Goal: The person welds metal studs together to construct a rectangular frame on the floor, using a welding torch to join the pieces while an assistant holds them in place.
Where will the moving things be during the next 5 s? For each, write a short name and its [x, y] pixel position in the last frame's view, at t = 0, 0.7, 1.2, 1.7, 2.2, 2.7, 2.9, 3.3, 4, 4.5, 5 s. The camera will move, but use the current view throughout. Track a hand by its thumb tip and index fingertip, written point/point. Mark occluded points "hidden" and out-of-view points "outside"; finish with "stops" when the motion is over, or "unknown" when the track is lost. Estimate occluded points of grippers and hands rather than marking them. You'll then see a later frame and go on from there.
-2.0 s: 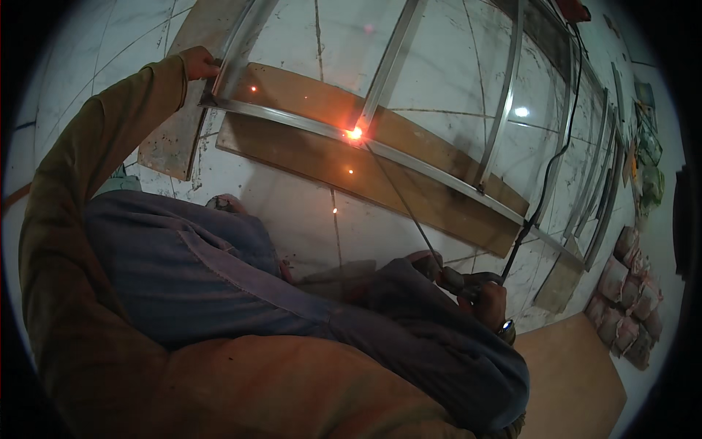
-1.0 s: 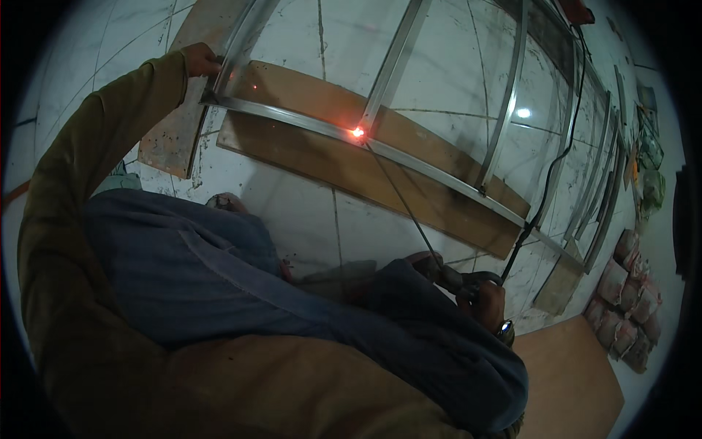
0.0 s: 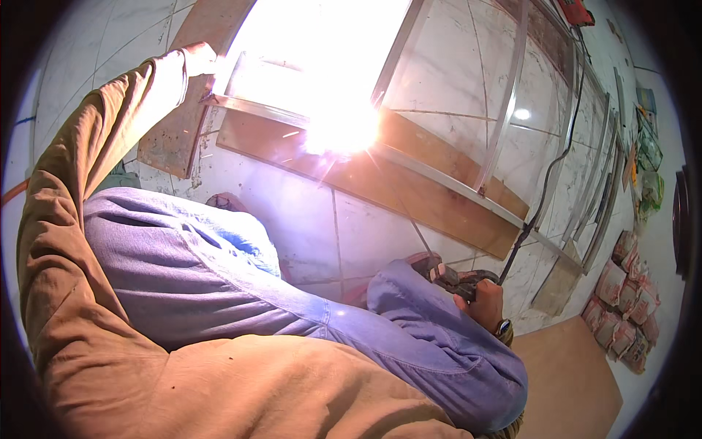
black welding electrode holder with rod and cable: [460, 283] [460, 285] [462, 285] [461, 285] [461, 285] [462, 287] [463, 285] [461, 284] [589, 290] hidden hidden
left hand: [221, 68]/[209, 71] [217, 69]/[207, 71] [217, 69]/[208, 70] [215, 68]/[204, 70] [216, 68]/[205, 71] [218, 69]/[206, 72] [217, 68]/[206, 71] [208, 72]/[198, 72] [169, 101]/[192, 80] [114, 423]/[141, 400] [551, 274]/[526, 175]
right hand: [457, 298]/[464, 282] [456, 296]/[465, 291] [461, 298]/[466, 287] [459, 297]/[465, 286] [457, 302]/[468, 292] [463, 303]/[469, 290] [463, 299]/[471, 292] [460, 298]/[464, 283] [579, 297]/[579, 294] unknown

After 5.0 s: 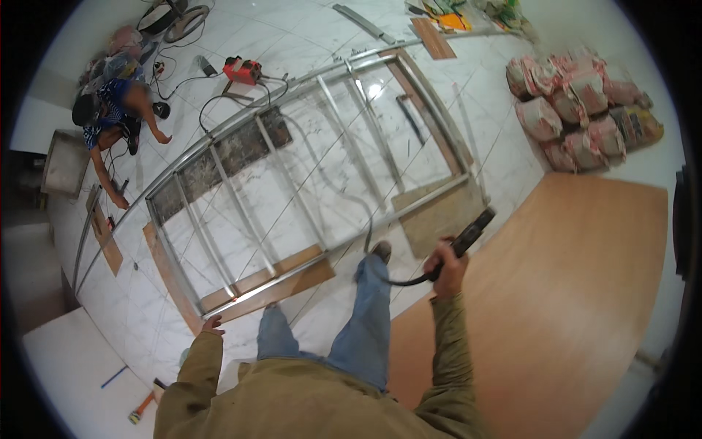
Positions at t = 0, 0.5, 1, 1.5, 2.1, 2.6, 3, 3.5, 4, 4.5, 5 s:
black welding electrode holder with rod and cable: [466, 239] [541, 73] outside outside [404, 45] [392, 55] [397, 53] [369, 66] [343, 71] [327, 74] [320, 113]
silver metal stud: [349, 143] [349, 143] [349, 143] [349, 143] [349, 143] [349, 143] [349, 143] [349, 143] [338, 135] [329, 139] [331, 142]
silver metal stud with yellowish patch: [376, 126] [376, 126] [376, 126] [376, 126] [376, 126] [364, 116] [366, 131] stops
left hand: [225, 328]/[219, 314] [313, 315]/[310, 310] [309, 144]/[310, 140] [453, 140]/[446, 138] [414, 140]/[417, 144] [388, 179]/[385, 180] [389, 180]/[386, 181] [384, 201]/[382, 202] [359, 160]/[347, 160] [349, 163]/[348, 167] [340, 164]/[348, 170]
right hand: [441, 242]/[441, 238] [526, 77]/[525, 82] outside outside [403, 50]/[408, 53] [391, 64]/[395, 65] [398, 63]/[401, 63] [376, 77]/[376, 75] [348, 82]/[348, 81] [331, 85]/[331, 81] [332, 116]/[328, 111]

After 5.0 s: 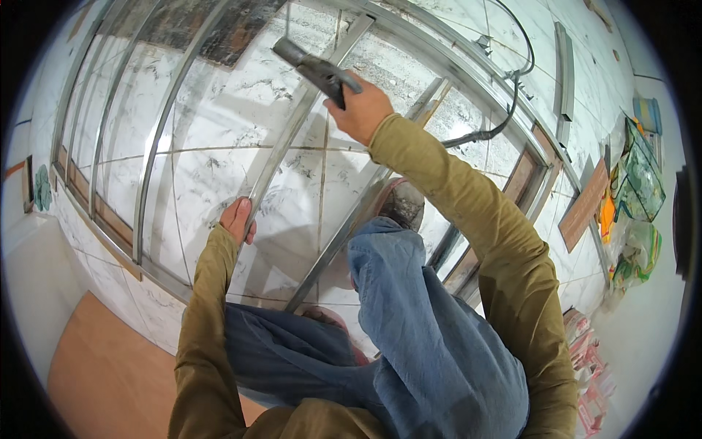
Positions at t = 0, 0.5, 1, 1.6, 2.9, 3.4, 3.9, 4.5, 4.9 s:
black welding electrode holder with rod and cable: [319, 72] [342, 10] [352, 2] outside [375, 1] outside [377, 1] [376, 2] outside
silver metal stud: [284, 140] [281, 131] [281, 132] [288, 127] [287, 127] [288, 125] [289, 128] stops
left hand: [244, 197]/[253, 214] [257, 210]/[247, 199] [260, 212]/[241, 196] [260, 214]/[245, 195] [259, 215]/[242, 196] [259, 213]/[241, 196] [258, 215]/[248, 201] [257, 216]/[243, 198] [257, 215]/[248, 207]
right hand: [330, 103]/[341, 86] [336, 40]/[356, 23] [353, 21]/[363, 18] [372, 7]/[392, 4] [367, 13]/[374, 12] [377, 7]/[396, 5] [365, 16]/[373, 6] [363, 17]/[373, 6] [389, 17]/[398, 14]

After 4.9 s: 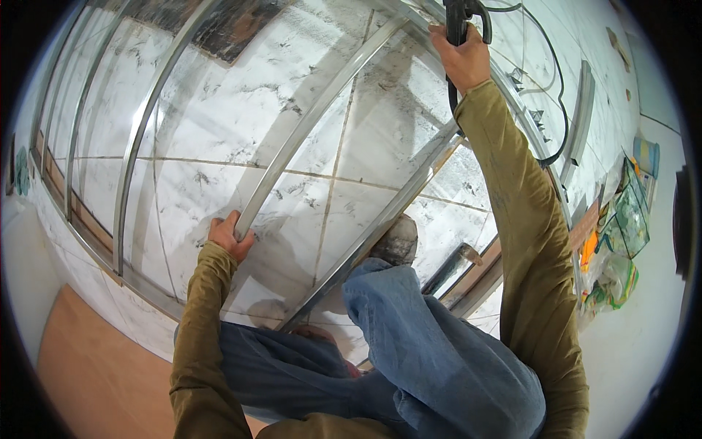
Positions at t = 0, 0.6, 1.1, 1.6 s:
black welding electrode holder with rod and cable: [456, 18] [428, 17] [426, 14] [423, 15]
right hand: [435, 34]/[443, 30] [411, 33]/[422, 16] stops

